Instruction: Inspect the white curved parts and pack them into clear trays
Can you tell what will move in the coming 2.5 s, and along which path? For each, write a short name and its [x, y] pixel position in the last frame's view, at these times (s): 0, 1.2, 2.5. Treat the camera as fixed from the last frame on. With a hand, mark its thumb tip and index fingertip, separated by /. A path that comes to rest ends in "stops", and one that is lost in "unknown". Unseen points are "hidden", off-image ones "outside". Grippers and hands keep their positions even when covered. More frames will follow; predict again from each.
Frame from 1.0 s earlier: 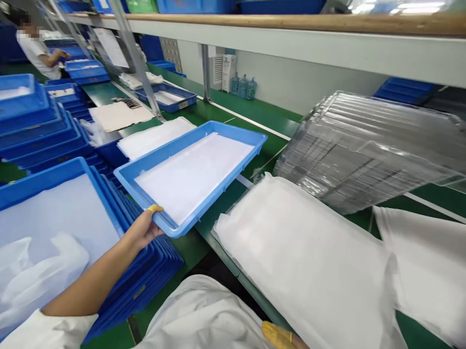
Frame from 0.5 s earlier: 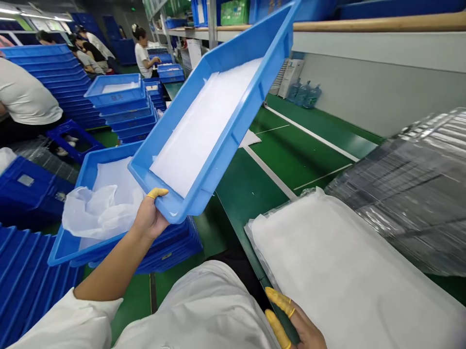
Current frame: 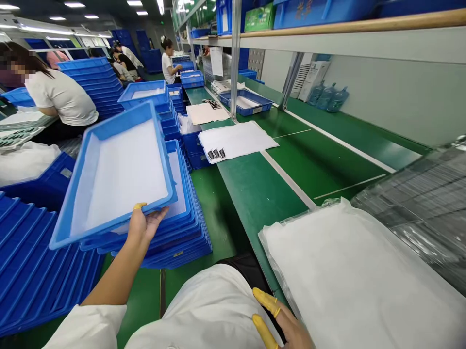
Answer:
empty blue tray with white liner: [120, 176] [140, 191] hidden
left hand: [150, 202]/[150, 197] [168, 221]/[178, 220] unknown
right hand: [256, 316]/[252, 286] [254, 341]/[250, 316] unknown

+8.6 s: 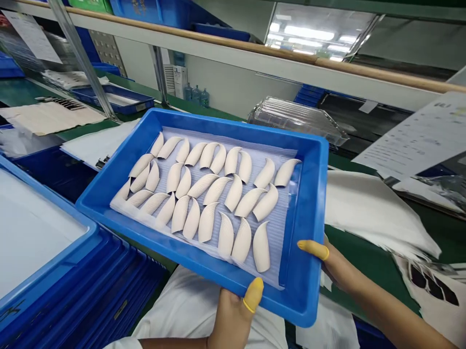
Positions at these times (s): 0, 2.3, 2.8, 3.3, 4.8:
blue tray of white curved parts: [208, 199] [163, 163] [168, 158] [172, 153] [180, 147]
white foam liner sheet: [248, 207] [248, 207] [248, 207] [269, 208] [269, 212]

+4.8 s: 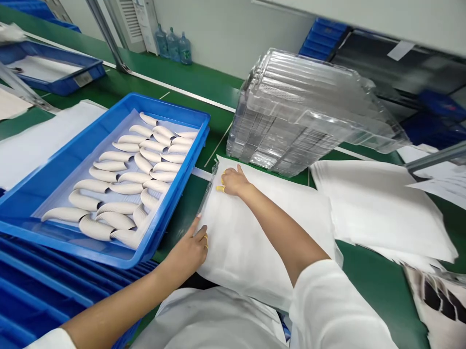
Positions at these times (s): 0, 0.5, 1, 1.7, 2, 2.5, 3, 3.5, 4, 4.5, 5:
pair of white curved shells: [130, 238] [130, 238] [130, 238] [130, 238] [132, 233] [136, 228] [131, 224] [125, 226] [188, 264] [255, 304] [256, 287]
left hand: [205, 244]/[203, 246] [188, 246]/[200, 237] [202, 248]/[202, 248] [203, 252]/[203, 256] [133, 216]/[140, 207] [140, 206]/[134, 203] [125, 200]/[124, 197] [117, 238]/[131, 230] [153, 319]/[167, 299] [262, 289]/[259, 272] [265, 264]/[261, 255]

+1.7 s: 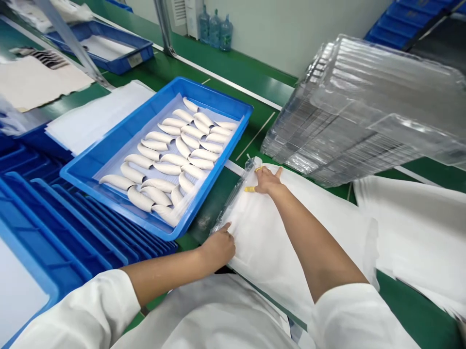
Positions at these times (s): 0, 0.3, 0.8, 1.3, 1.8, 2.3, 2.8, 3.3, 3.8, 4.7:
white foam liner sheet: [299, 238] [302, 241] [304, 254] stops
pair of white curved shells: [167, 213] [168, 211] [169, 209] [167, 205] [164, 206] [234, 260] [288, 317] [291, 301] [299, 320] [300, 308]
left hand: [227, 246]/[225, 249] [176, 199]/[180, 191] [177, 190]/[171, 185] [166, 182]/[164, 178] [159, 215]/[169, 211] [211, 307]/[217, 290] [312, 309]/[305, 289] [314, 282]/[307, 271] [342, 308]/[328, 288] [351, 288]/[311, 281]
right hand: [244, 184]/[254, 171] [255, 180]/[256, 175] unknown

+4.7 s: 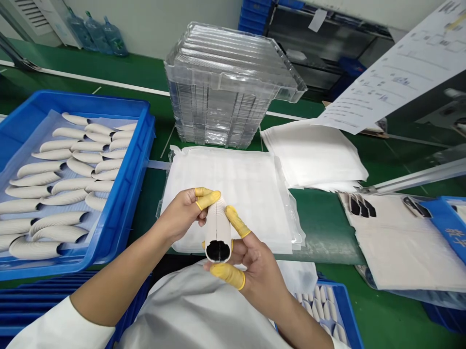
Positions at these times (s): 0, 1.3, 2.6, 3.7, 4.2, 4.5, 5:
pair of white curved shells: [218, 231] [217, 217] [231, 199] [222, 234] [221, 231] [190, 162] [187, 159]
left hand: [226, 192]/[213, 206] [208, 191]/[208, 180] [212, 201]/[221, 178] [202, 215]/[206, 194] [206, 196]/[213, 201] [188, 146]/[190, 150] [195, 156]/[191, 152]
right hand: [206, 268]/[223, 204] [236, 229]/[208, 237] [224, 237]/[244, 197] [228, 268]/[217, 233] [234, 247]/[203, 237] unknown

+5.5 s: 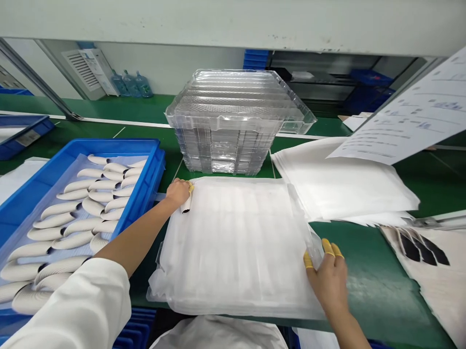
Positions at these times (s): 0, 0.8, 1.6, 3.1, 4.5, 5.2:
pair of white curved shells: [100, 242] [100, 242] [100, 242] [70, 225] [205, 304] [209, 293]
right hand: [302, 250]/[308, 237] [230, 261]/[219, 245] [166, 287]/[170, 274] [180, 284]/[172, 263] [197, 331]/[194, 274] outside/[226, 256]

